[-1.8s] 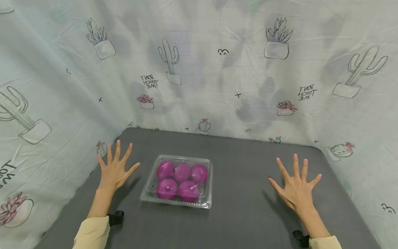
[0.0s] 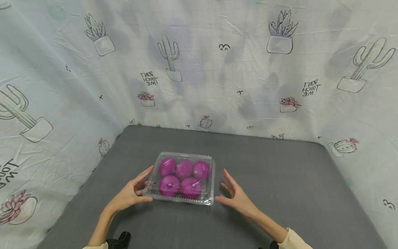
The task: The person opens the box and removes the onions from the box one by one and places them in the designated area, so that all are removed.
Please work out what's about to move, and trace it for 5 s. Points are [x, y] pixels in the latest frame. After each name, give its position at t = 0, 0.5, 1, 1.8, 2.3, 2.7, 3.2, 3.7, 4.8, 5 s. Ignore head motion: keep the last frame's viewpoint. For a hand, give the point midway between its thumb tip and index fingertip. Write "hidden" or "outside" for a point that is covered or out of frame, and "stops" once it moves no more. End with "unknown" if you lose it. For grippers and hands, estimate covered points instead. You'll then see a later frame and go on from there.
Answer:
right hand: [220, 184] [207, 190] [206, 191] [206, 190] [208, 188] [208, 189] [208, 190] [212, 188] stops

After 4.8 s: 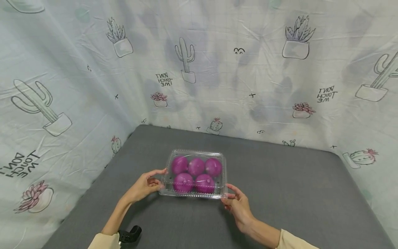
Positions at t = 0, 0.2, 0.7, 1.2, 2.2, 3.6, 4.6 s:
clear plastic clamshell box: [194, 174] [195, 174] [193, 172] [193, 171] [191, 166] [184, 179] [187, 176]
left hand: [162, 181] [162, 181] [162, 179] [161, 177] [159, 182] [146, 194] [149, 193]
right hand: [222, 193] [222, 194] [220, 195] [225, 184] [224, 133] [215, 139] [214, 160]

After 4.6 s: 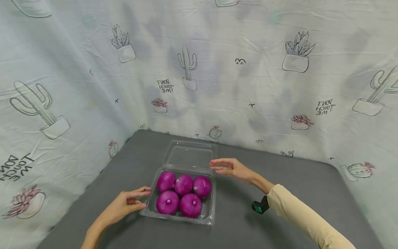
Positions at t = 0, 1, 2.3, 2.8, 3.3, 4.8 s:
purple onion: [202, 186] [203, 181] [221, 178] [245, 191] [255, 192] [262, 191]
right hand: [212, 169] [196, 191] [213, 190] [239, 207] [248, 204] [252, 195]

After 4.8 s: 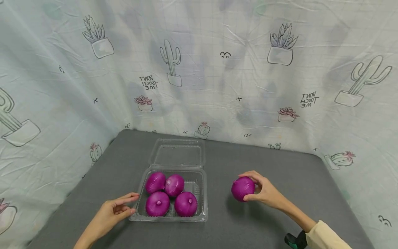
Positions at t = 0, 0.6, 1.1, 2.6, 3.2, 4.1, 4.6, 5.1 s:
purple onion: [243, 189] [238, 193] [232, 169] [222, 152] stops
right hand: [239, 189] [235, 194] [229, 171] [221, 152] [225, 152] [228, 161] [219, 184] [209, 197]

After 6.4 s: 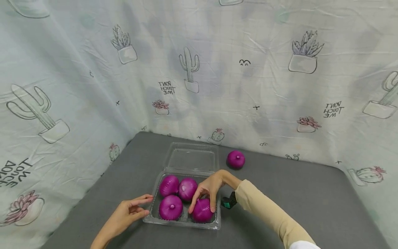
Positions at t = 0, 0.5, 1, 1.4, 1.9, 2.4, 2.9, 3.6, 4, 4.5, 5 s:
purple onion: [203, 210] [206, 197] [219, 191] [237, 211] [257, 201] [261, 183] [263, 175] [266, 166] [264, 161] stops
right hand: [200, 213] [200, 204] [212, 198] [231, 220] [252, 207] [255, 187] [256, 178] [259, 167] [257, 161] stops

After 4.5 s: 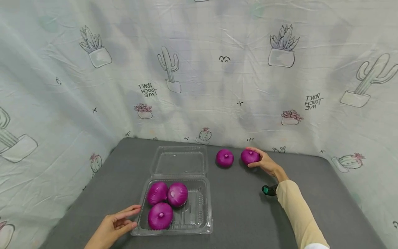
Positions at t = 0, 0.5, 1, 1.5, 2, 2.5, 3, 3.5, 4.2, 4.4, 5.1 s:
right hand: [245, 158] [246, 159] [247, 158] [246, 159] [245, 159] [247, 158] [255, 158] [261, 160] [244, 188] [239, 199] [208, 191]

